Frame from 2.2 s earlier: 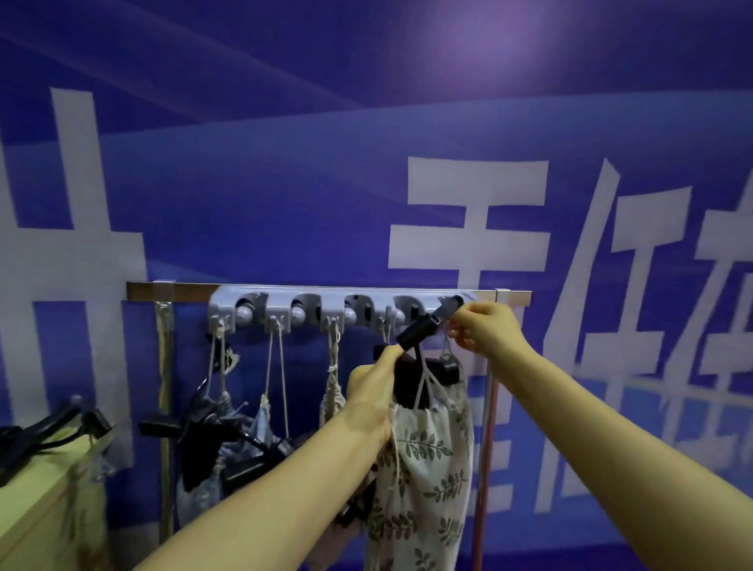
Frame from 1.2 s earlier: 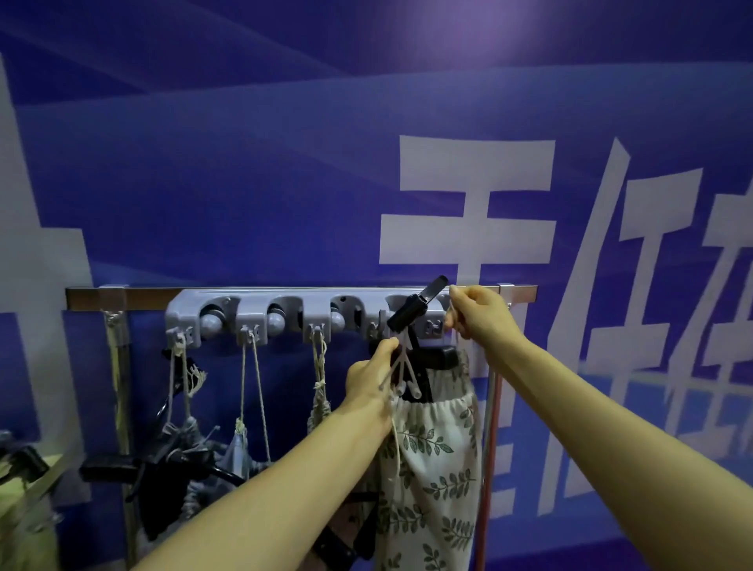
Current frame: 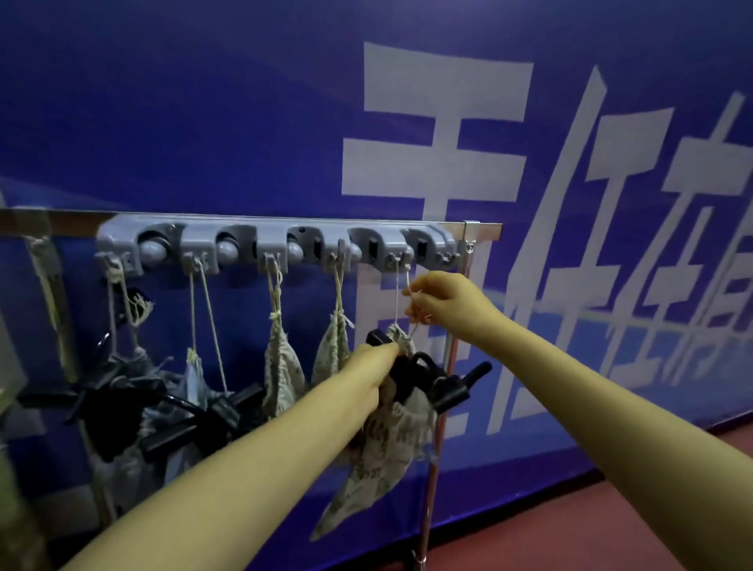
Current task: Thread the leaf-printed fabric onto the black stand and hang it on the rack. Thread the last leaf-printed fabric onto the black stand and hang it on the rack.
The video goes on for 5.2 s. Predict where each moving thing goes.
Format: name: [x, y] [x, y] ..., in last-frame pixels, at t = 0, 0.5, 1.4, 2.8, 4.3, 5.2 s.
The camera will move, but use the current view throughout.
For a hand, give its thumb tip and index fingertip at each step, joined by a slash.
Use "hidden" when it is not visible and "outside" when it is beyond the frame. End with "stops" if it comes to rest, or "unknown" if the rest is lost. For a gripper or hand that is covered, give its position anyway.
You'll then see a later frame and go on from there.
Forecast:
leaf-printed drawstring bag: [384, 457] [372, 481] hidden hidden hidden hidden
black hand pump (stand): [412, 372] [424, 445] hidden hidden hidden hidden
left hand: [403, 346]/[397, 354] [303, 350]/[303, 357] unknown
right hand: [415, 292]/[406, 294] [353, 332]/[358, 338] outside unknown

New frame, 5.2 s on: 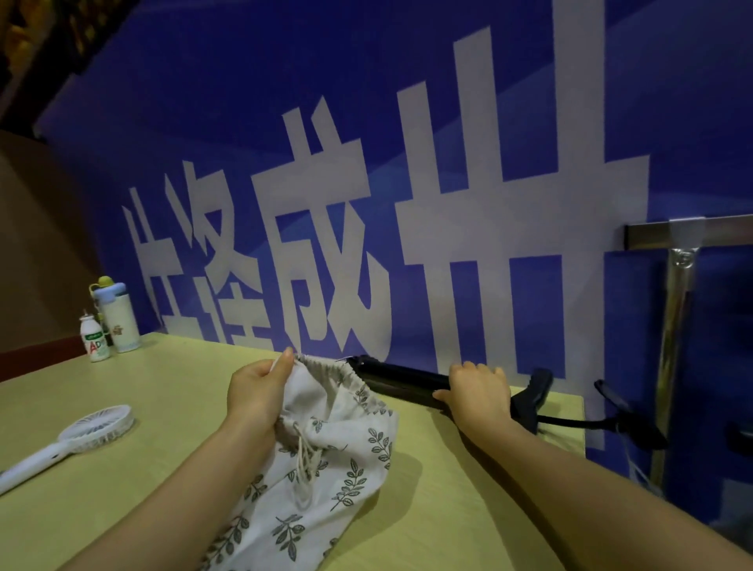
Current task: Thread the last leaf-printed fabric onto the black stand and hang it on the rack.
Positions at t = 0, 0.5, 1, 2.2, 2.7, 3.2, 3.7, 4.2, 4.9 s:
leaf-printed drawstring bag: [312, 483] [261, 492] [219, 567] outside outside [218, 569] [387, 508] hidden hidden
black hand pump (stand): [429, 387] [359, 323] [324, 283] [335, 320] [225, 253] [236, 300] [369, 165] hidden hidden
left hand: [290, 347]/[302, 371] [202, 325]/[187, 280] [194, 363]/[231, 333] [319, 428]/[307, 392] [265, 311]/[229, 289] [274, 339]/[248, 315] [407, 166]/[418, 172] unknown
right hand: [432, 382]/[451, 374] [384, 339]/[399, 324] [360, 311]/[379, 293] [317, 362]/[279, 351] [271, 445]/[291, 412] [369, 229]/[336, 252] outside unknown

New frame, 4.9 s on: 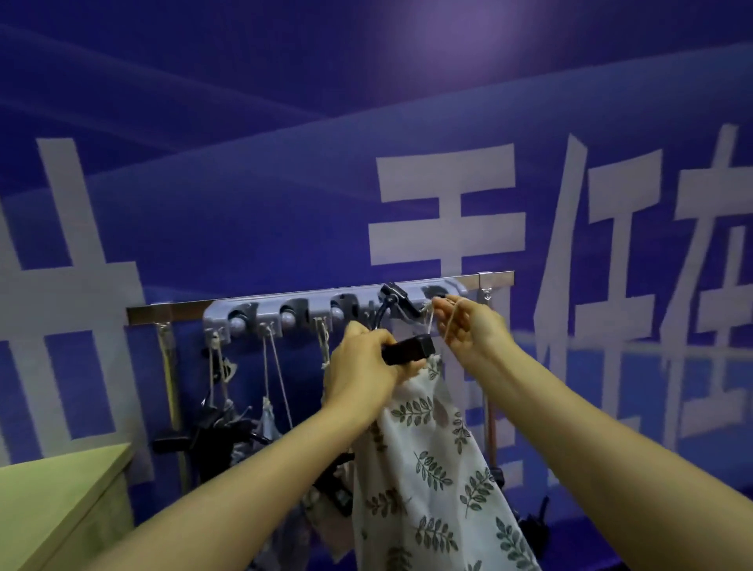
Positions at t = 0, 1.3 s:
leaf-printed drawstring bag: [429, 489] [508, 485]
black hand pump (stand): [402, 351] [479, 385]
left hand: [425, 358]/[401, 354] [486, 399]/[471, 384]
right hand: [450, 307]/[443, 297] [477, 318]/[472, 320]

